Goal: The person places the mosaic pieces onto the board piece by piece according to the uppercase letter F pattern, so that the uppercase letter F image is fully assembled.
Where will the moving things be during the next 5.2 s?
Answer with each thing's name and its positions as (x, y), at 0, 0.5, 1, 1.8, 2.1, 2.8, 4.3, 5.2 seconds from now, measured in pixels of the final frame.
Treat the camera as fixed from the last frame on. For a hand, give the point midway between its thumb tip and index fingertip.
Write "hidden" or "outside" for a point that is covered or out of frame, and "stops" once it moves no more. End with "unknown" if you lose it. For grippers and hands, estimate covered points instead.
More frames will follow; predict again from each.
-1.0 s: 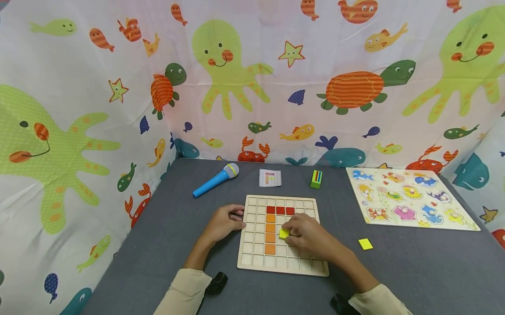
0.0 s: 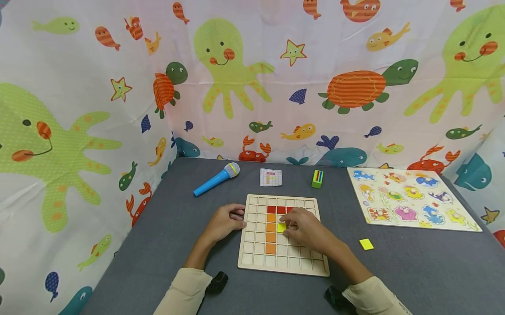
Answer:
yellow square mosaic tile: (366, 244) (366, 244) (366, 244) (366, 244) (366, 244) (367, 244) (345, 242) (306, 238)
right hand: (283, 226) (286, 226) (304, 226) (341, 233) (354, 237) (363, 242) (343, 241) (306, 237)

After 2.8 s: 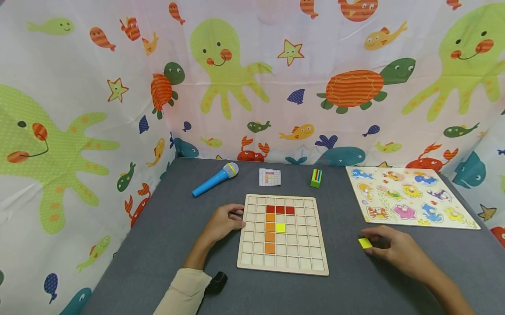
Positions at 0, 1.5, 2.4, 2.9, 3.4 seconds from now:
yellow square mosaic tile: (365, 243) (343, 241) (305, 237) (297, 232) (292, 229)
right hand: (362, 241) (342, 240) (305, 237) (297, 231) (292, 228)

